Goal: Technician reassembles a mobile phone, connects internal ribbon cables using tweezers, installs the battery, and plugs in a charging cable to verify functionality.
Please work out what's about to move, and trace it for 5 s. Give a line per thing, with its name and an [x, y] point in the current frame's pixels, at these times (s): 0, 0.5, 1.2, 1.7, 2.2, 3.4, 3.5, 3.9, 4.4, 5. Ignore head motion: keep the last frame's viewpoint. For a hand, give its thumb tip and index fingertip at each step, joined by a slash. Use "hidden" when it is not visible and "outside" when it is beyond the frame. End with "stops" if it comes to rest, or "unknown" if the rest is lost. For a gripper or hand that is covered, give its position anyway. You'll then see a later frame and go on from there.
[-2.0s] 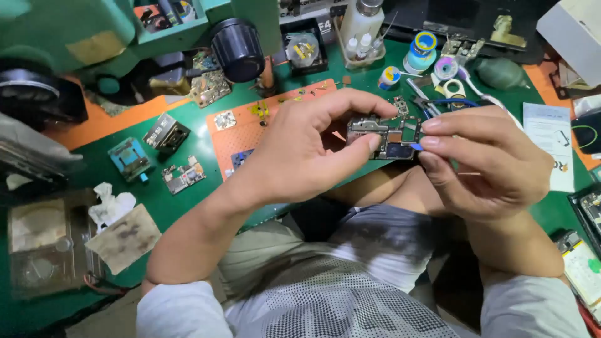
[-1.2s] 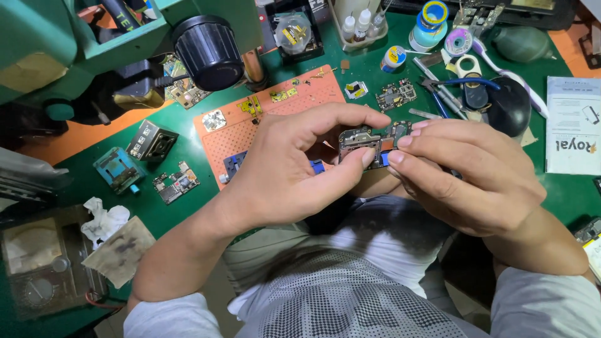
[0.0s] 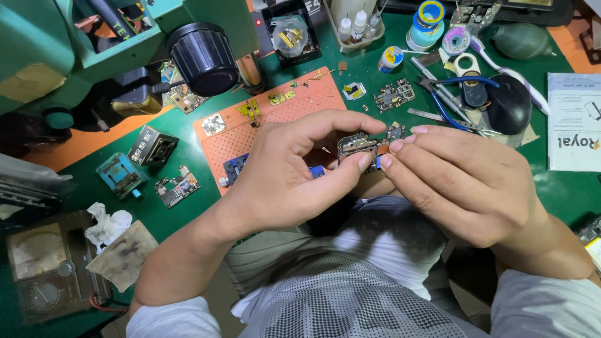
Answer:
phone motherboard: [367, 150] [371, 146] [360, 149] [358, 140] [351, 140] [365, 151] [367, 153] [373, 170] [373, 186] [374, 189]
small blue thermal pad: [378, 161] [381, 157] [375, 157] [373, 146] [367, 146] [378, 158] [380, 159] [385, 181] [384, 197] [383, 201]
perforated metal tweezers: [426, 115] [426, 115] [426, 115] [426, 115] [426, 115] [477, 107] [482, 106] hidden [488, 239] [482, 245]
left hand: [363, 156]/[379, 130] [359, 143]/[376, 124] [365, 160]/[360, 129] [357, 146]/[359, 118] [371, 164]/[352, 105] [378, 173]/[393, 117] [380, 178]/[393, 121] [385, 200]/[402, 146] [383, 217]/[408, 166] [383, 220]/[409, 174]
right hand: [403, 180]/[387, 160] [405, 173]/[390, 157] [390, 163]/[408, 135] [387, 152]/[405, 130] [484, 101]/[487, 94] [465, 126]/[473, 115] [477, 117]/[483, 103] [534, 187]/[544, 152] [465, 237]/[472, 216] [466, 245]/[453, 219]

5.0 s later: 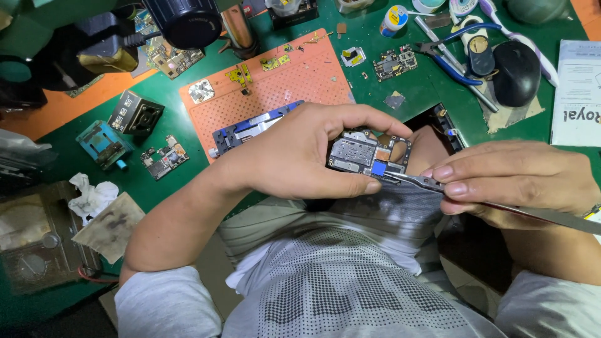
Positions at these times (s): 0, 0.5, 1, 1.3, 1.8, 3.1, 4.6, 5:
phone motherboard: [369, 154] [372, 145] [380, 132] stops
small blue thermal pad: [378, 168] [383, 157] [389, 135] [390, 139] [400, 144] [397, 142] [392, 140] [393, 145]
perforated metal tweezers: [493, 202] [497, 193] [511, 143] [516, 143] [518, 142] [512, 142] [565, 130] [553, 49]
left hand: [378, 188]/[408, 137] [382, 177]/[409, 121] [389, 146]/[405, 93] [389, 148]/[409, 98] [393, 155]/[407, 98] [380, 149]/[410, 104] [392, 145]/[405, 103] [393, 150]/[401, 105]
right hand: [463, 216]/[452, 188] [450, 196]/[461, 177] [474, 155]/[470, 126] [472, 154]/[466, 126] [484, 148]/[474, 131] [475, 141]/[469, 134] [585, 124]/[565, 114] [512, 57]/[529, 34]

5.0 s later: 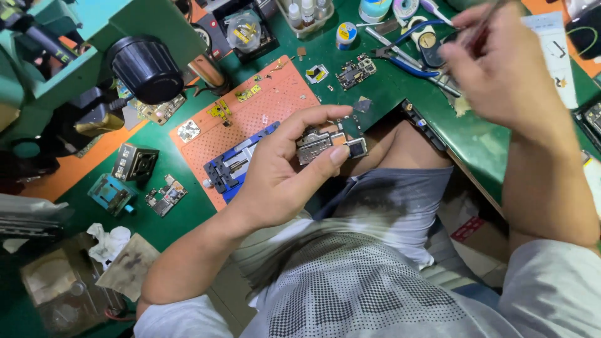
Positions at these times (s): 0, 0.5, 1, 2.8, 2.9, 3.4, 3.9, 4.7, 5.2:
phone motherboard: [331, 141] [337, 145] [366, 172] outside outside [473, 223] [459, 227] stops
small blue thermal pad: [345, 147] [350, 152] [366, 178] hidden hidden hidden hidden hidden hidden
perforated metal tweezers: [477, 36] [407, 35] [417, 57] [417, 57] [417, 57] hidden hidden hidden hidden
open-backed smartphone with battery: [593, 178] [593, 178] [593, 178] [555, 195] [514, 208] [448, 249] [446, 250] stops
left hand: [342, 151]/[344, 112] [345, 170]/[354, 116] [352, 192]/[359, 141] [565, 233]/[575, 173] [546, 244]/[527, 187] [454, 252]/[444, 195] [441, 249]/[446, 204] [438, 229]/[447, 209] [446, 227]/[446, 211]
right hand: [448, 48]/[457, 26] [420, 47]/[430, 39] [387, 168]/[388, 163] outside outside [495, 229]/[504, 223] [479, 236]/[486, 235] [476, 229]/[480, 226] [472, 228]/[480, 225]

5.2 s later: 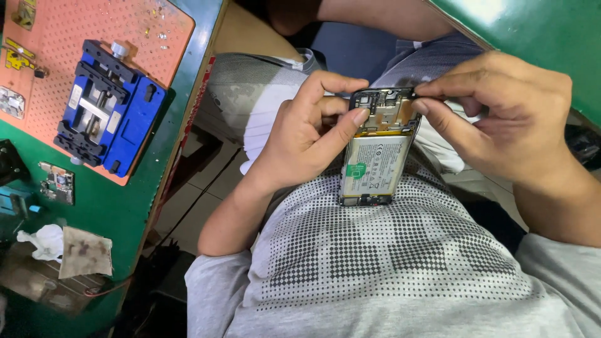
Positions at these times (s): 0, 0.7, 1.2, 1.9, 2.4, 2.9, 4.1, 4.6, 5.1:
phone motherboard: [383, 111] [381, 118] [380, 117] [368, 103] [350, 95] [349, 103] [344, 107] [337, 103] [336, 93]
open-backed smartphone with battery: [377, 147] [375, 153] [372, 154] [363, 147] [352, 137] [348, 141] [356, 141] [351, 139] [355, 119]
left hand: [362, 114]/[362, 85] [351, 116]/[351, 98] [349, 107]/[377, 93] [373, 109]/[383, 81] [353, 96]/[364, 74] [350, 105]/[361, 84] [348, 113]/[353, 90] [345, 107]/[345, 88] [334, 99]/[316, 86]
right hand: [414, 98]/[424, 89] [406, 119]/[411, 103] [407, 122]/[410, 101] [394, 107]/[394, 79] [349, 180]/[351, 123] [347, 176]/[359, 140] [363, 194]/[372, 121] [357, 194]/[365, 113] [356, 152]/[341, 141]

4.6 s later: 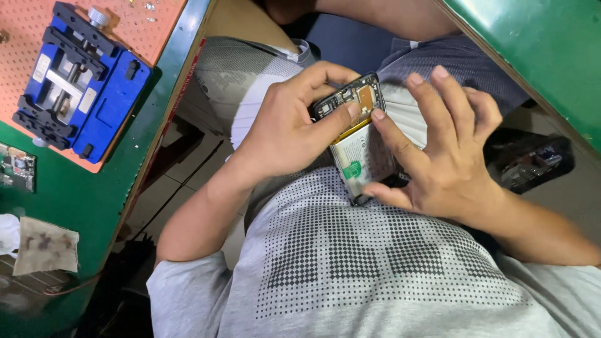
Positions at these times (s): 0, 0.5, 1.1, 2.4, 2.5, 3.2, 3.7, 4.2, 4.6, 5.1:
open-backed smartphone with battery: [360, 141] [365, 120] [373, 132] [379, 168] stops
left hand: [358, 107]/[359, 87] [349, 98]/[330, 83] [358, 147]/[346, 50] [390, 152]/[387, 140] [391, 152]/[389, 138] [397, 153]/[392, 139] [401, 156]/[395, 142] stops
right hand: [361, 197]/[375, 115] [359, 153]/[349, 142] [380, 170]/[371, 135] [395, 172]/[371, 114] [394, 173]/[372, 117] [392, 175]/[377, 134] [395, 175]/[390, 147] [396, 175]/[392, 147] [399, 176]/[396, 149] [400, 176]/[399, 148]

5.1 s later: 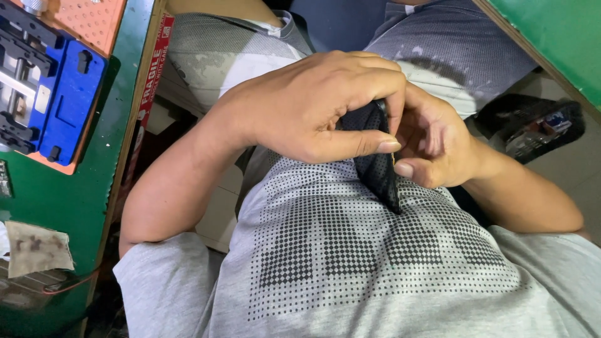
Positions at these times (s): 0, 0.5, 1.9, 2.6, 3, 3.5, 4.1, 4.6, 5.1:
open-backed smartphone with battery: [375, 158] [374, 158] [376, 159] [376, 160] [381, 176] [368, 184] [370, 163] [360, 155] [413, 48]
left hand: [398, 147]/[393, 128] [396, 148]/[392, 128] [397, 148]/[392, 128] [397, 147]/[391, 130] [389, 169]/[379, 151] [365, 206]/[381, 171] [386, 150]/[377, 137] [376, 139]/[370, 123] outside
right hand: [396, 163]/[394, 131] [396, 164]/[393, 132] [397, 166]/[394, 135] [395, 167]/[396, 134] [388, 181]/[366, 112] [376, 209]/[360, 101] [383, 167]/[368, 102] [383, 159]/[382, 129] [531, 42]/outside

